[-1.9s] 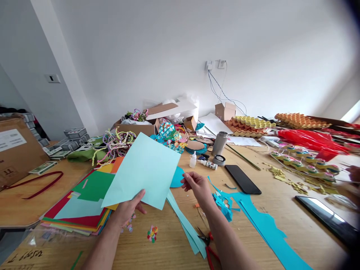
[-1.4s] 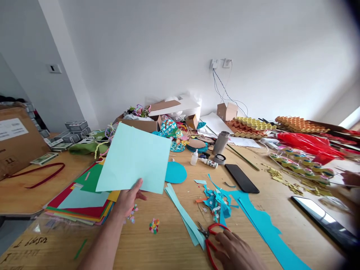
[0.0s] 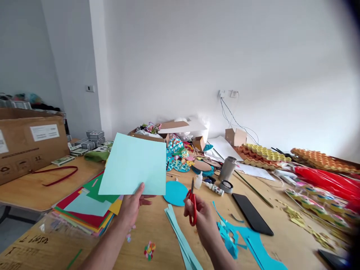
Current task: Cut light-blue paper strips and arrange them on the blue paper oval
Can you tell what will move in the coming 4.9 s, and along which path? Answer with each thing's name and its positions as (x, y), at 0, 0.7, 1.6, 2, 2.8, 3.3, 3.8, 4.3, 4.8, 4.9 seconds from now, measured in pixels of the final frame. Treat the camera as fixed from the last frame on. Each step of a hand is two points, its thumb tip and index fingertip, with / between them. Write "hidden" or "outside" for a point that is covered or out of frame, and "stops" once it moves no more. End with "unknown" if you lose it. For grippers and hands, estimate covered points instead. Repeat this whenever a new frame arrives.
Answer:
light-blue paper sheet: (135, 166) (136, 173) (141, 174) (141, 175) (142, 174) (142, 175) (143, 175) (142, 175) (146, 176) (146, 176)
red-handled scissors: (192, 202) (173, 215) (175, 212) stops
left hand: (148, 183)/(145, 179) (151, 183)/(147, 179) (157, 185)/(151, 180) (159, 189)/(154, 183) (161, 190)/(155, 184) (160, 190)/(156, 186) (160, 190)/(157, 186) (161, 190)/(157, 185) stops
right hand: (186, 198)/(187, 206) (166, 206)/(169, 221) (169, 204)/(168, 218) (169, 204)/(167, 218) (169, 203)/(167, 217) stops

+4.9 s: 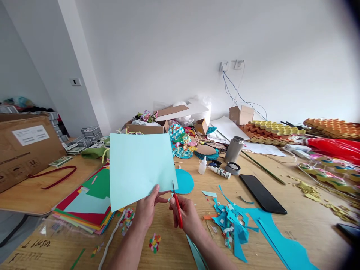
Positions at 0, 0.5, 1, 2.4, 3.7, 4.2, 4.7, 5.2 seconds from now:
light-blue paper sheet: (142, 170) (143, 168) (146, 168) (149, 169) (144, 171) (147, 170) stops
left hand: (162, 185)/(158, 178) (163, 186)/(160, 180) (165, 187)/(162, 181) (168, 189)/(163, 182) (165, 186)/(160, 182) (168, 188)/(161, 183) (167, 188)/(164, 187) (168, 189)/(166, 189)
right hand: (169, 197)/(172, 209) (170, 196)/(172, 210) (171, 195)/(173, 209) (175, 191)/(176, 207) (171, 194)/(175, 210) (174, 191)/(175, 208) stops

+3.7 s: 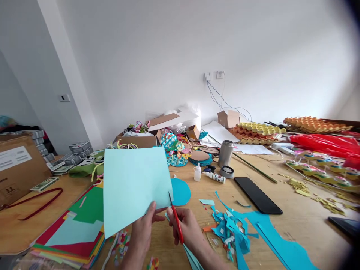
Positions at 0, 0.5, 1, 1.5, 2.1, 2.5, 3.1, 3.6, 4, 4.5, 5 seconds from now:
light-blue paper sheet: (136, 186) (139, 184) (139, 184) (141, 185) (142, 183) (142, 184) (144, 184) stops
red-handled scissors: (175, 218) (177, 214) (178, 215) (178, 213) (177, 214) (178, 213) (179, 211) stops
left hand: (159, 200)/(154, 196) (162, 202)/(155, 196) (161, 202)/(159, 201) (162, 202)/(161, 203) (160, 202)/(161, 210) (161, 203)/(161, 214) (165, 204)/(163, 214) (165, 205)/(165, 217) (165, 204)/(163, 217) (164, 204)/(165, 225) (165, 205)/(165, 220)
right hand: (166, 207)/(171, 225) (168, 204)/(171, 223) (170, 203)/(170, 224) (169, 202)/(170, 223) (172, 200)/(170, 226) (171, 200)/(170, 224) (173, 199)/(169, 219) stops

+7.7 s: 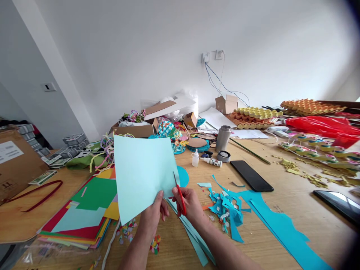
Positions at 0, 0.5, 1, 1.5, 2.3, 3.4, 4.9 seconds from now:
light-blue paper sheet: (145, 175) (147, 175) (148, 175) (148, 175) (151, 175) (153, 175) (156, 176)
red-handled scissors: (179, 194) (181, 192) (181, 193) (181, 192) (183, 190) (185, 190) (187, 188)
left hand: (165, 190)/(166, 209) (167, 191)/(168, 211) (167, 192)/(169, 211) (167, 192)/(168, 210) (169, 192)/(170, 213) (170, 194)/(171, 214) (171, 194)/(173, 215)
right hand: (171, 187)/(173, 202) (173, 185)/(176, 201) (174, 185)/(174, 202) (174, 184)/(174, 201) (176, 183)/(177, 198) (177, 181)/(177, 197) (181, 178)/(178, 196)

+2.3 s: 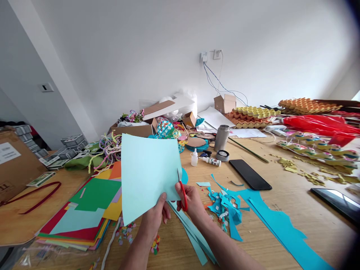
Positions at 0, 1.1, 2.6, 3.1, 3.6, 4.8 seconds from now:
light-blue paper sheet: (150, 175) (152, 175) (154, 176) (155, 176) (156, 176) (159, 177)
red-handled scissors: (182, 190) (183, 190) (185, 187) (186, 187) (187, 186) (189, 185)
left hand: (168, 192)/(169, 212) (169, 193)/(170, 214) (170, 194)/(172, 215) (170, 194)/(171, 216) (171, 195)/(172, 217) (174, 196)/(178, 214)
right hand: (174, 182)/(176, 198) (176, 181)/(176, 197) (180, 178)/(177, 196) (179, 179)/(176, 194) (182, 177)/(175, 192) (183, 176)/(182, 193)

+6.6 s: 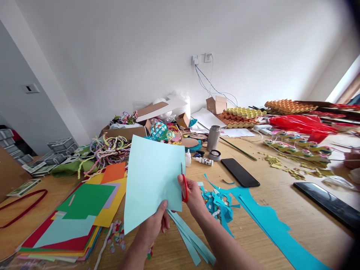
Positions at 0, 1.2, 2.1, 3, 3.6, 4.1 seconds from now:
red-handled scissors: (184, 183) (186, 182) (188, 181) (189, 179) stops
left hand: (168, 200)/(169, 224) (170, 201)/(169, 227) (170, 201)/(169, 228) (170, 201)/(169, 230) stops
right hand: (179, 176)/(178, 190) (180, 174)/(182, 189) (181, 173)/(182, 188) (183, 172)/(183, 187) stops

